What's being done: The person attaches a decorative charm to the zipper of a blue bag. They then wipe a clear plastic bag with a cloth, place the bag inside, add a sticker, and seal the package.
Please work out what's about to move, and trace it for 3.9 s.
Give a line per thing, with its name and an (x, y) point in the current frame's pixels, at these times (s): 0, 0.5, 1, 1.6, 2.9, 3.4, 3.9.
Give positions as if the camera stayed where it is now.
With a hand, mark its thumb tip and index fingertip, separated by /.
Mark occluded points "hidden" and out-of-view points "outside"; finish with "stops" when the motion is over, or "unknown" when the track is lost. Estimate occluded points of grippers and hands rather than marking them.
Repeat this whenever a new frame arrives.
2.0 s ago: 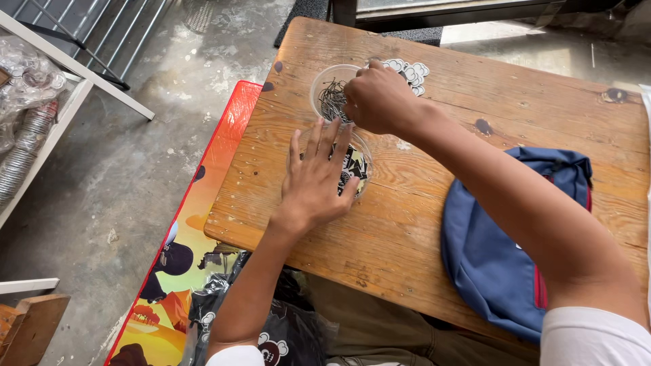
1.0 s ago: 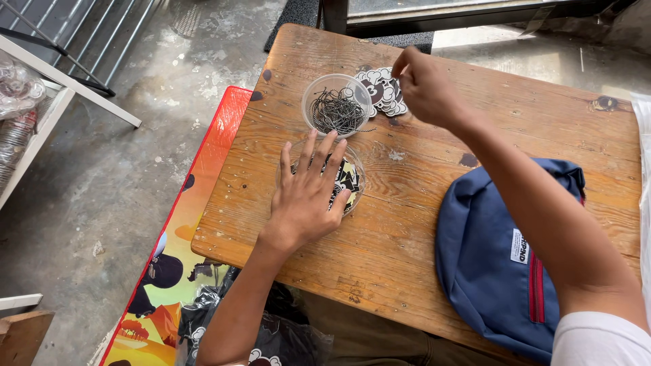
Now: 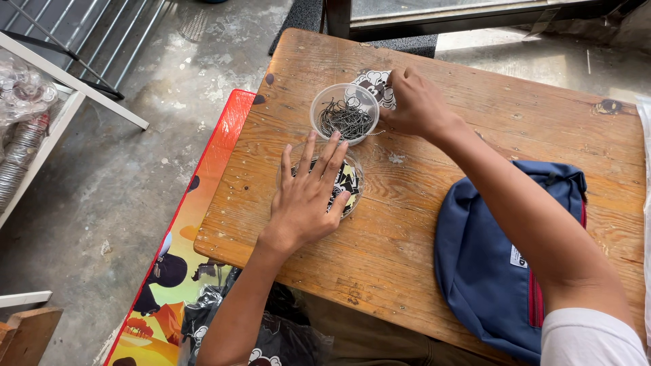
skull and crossbones tag: (377, 89) (390, 71) (454, 194) (591, 291) (586, 305) stops
short metal ball chain: (411, 127) (418, 112) (498, 176) (633, 285) hidden hidden (581, 301)
left hand: (347, 196)/(347, 142) (349, 192)/(348, 144) (444, 202)/(441, 148) (591, 262)/(596, 253) (576, 277)/(584, 269) stops
right hand: (368, 114)/(394, 89) (400, 78)/(405, 91) (476, 205)/(471, 215) (613, 283)/(605, 301) (574, 300)/(560, 303) (573, 303)/(555, 306) (588, 320)/(580, 294)

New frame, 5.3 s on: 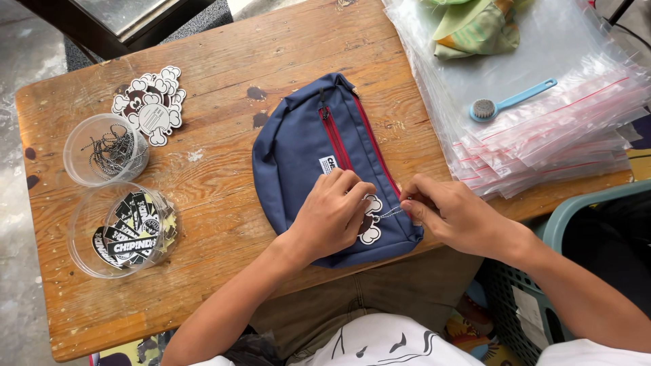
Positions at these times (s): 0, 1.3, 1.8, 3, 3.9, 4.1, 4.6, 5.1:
skull and crossbones tag: (363, 220) (369, 210) (361, 210) (349, 204) stops
short metal ball chain: (391, 211) (399, 200) (409, 202) (405, 201) stops
left hand: (363, 201)/(375, 191) (394, 202)/(394, 202) (409, 202)/(409, 202) (404, 203)/(402, 205) (399, 198)/(400, 200) stops
right hand: (404, 201)/(407, 203) (418, 195)/(414, 190) (415, 198)/(417, 198) (408, 227)/(414, 227) (407, 211)/(417, 217) (421, 209)/(421, 219) (422, 209)/(429, 217) (422, 208)/(431, 218)

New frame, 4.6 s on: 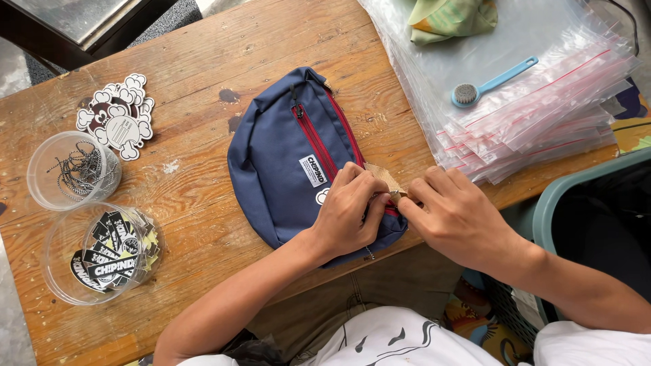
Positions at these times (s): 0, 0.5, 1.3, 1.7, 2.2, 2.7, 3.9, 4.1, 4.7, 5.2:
skull and crossbones tag: (338, 203) (338, 203) (341, 204) (341, 205) (345, 206) (346, 206) (342, 215) (342, 216) (342, 218) (348, 204)
short metal ball chain: (394, 194) (392, 196) (398, 197) (398, 200) (390, 204) (383, 209) (373, 216) (370, 215) (363, 210) (382, 191)
left hand: (387, 192)/(388, 195) (390, 195)/(393, 194) (386, 196)/(395, 197) (387, 201)/(401, 202) (393, 208)/(400, 207) (395, 203)/(397, 204) (365, 179)/(394, 178) (358, 179)/(392, 172) (358, 181)/(387, 170) (378, 204)/(376, 201)
right hand: (411, 202)/(419, 210) (411, 201)/(421, 210) (406, 194)/(410, 197) (405, 194)/(408, 197) (403, 193)/(405, 198) (397, 194)/(392, 198) (387, 221)/(384, 224) (365, 225)/(362, 215) (366, 215)/(365, 213) (388, 195)/(385, 200)

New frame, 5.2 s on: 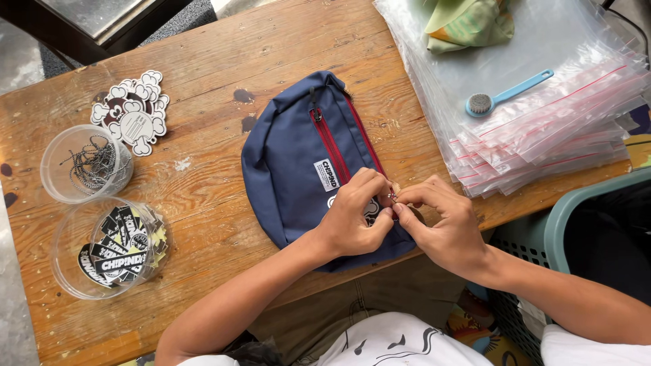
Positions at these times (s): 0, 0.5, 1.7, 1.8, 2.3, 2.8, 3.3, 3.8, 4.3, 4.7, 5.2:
short metal ball chain: (393, 198) (398, 199) (401, 203) (400, 203) (397, 206) (399, 214) (401, 215) (398, 219) (397, 216) stops
left hand: (388, 211)/(387, 208) (390, 209)/(386, 211) (397, 203)/(394, 207) (396, 204)/(393, 207) (397, 204)/(394, 207) (395, 209)/(393, 214) (400, 210)/(396, 211) (397, 203)/(410, 203) (396, 202)/(398, 205) (393, 195)/(393, 203) (390, 202)/(382, 216)
right hand: (399, 203)/(396, 207) (408, 208)/(400, 207) (404, 201)/(398, 199) (404, 203)/(399, 202) (401, 208)/(398, 206) (403, 204)/(398, 209) (406, 204)/(410, 205) stops

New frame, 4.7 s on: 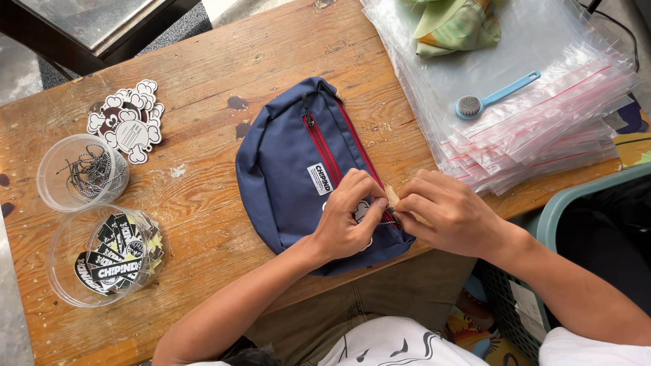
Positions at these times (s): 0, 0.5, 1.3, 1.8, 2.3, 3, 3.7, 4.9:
skull and crossbones tag: (354, 217) (354, 217) (356, 216) (356, 215) (354, 214) (358, 225) (364, 223) (368, 216)
short metal ball chain: (390, 216) (390, 214) (396, 215) (393, 213) (393, 211) (392, 196) hidden (393, 202)
left hand: (385, 197)/(385, 205) (383, 204)/(376, 218) (393, 209)/(396, 210) (393, 207)/(391, 210) (389, 202)/(389, 207) stops

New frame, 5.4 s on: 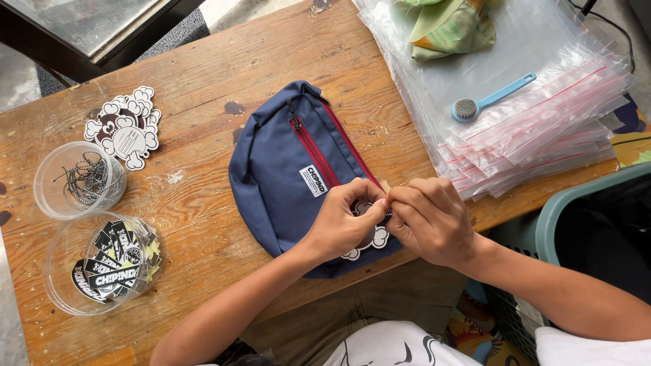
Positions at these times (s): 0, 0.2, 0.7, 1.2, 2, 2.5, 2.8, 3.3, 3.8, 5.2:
blue bag with red zippers: (308, 180) (306, 179) (308, 176) (307, 174) (307, 174) (306, 174) (306, 175) (306, 179) (309, 177) outside
skull and crossbones tag: (363, 229) (363, 222) (360, 217) (362, 219) (361, 223) (362, 223) (361, 223) (361, 227) (348, 238) (348, 238)
short metal ball chain: hidden hidden hidden hidden (389, 206) (388, 210) (388, 210) (390, 211) (380, 224) hidden
left hand: (391, 207)/(390, 212) (386, 200)/(383, 203) (390, 214)/(389, 214) (389, 211)/(386, 211) (385, 208)/(382, 215) (382, 206)/(379, 214) (380, 207)/(377, 213) (381, 210)/(380, 213) (367, 301)/(373, 247) (635, 241)/(642, 239)
right hand: (396, 203)/(392, 207) (400, 201)/(394, 209) (400, 209)/(403, 216) (398, 207)/(393, 212) (396, 204)/(393, 209) (400, 203)/(394, 210) (401, 202)/(399, 209) (398, 194)/(401, 196) (318, 122)/(309, 91) outside

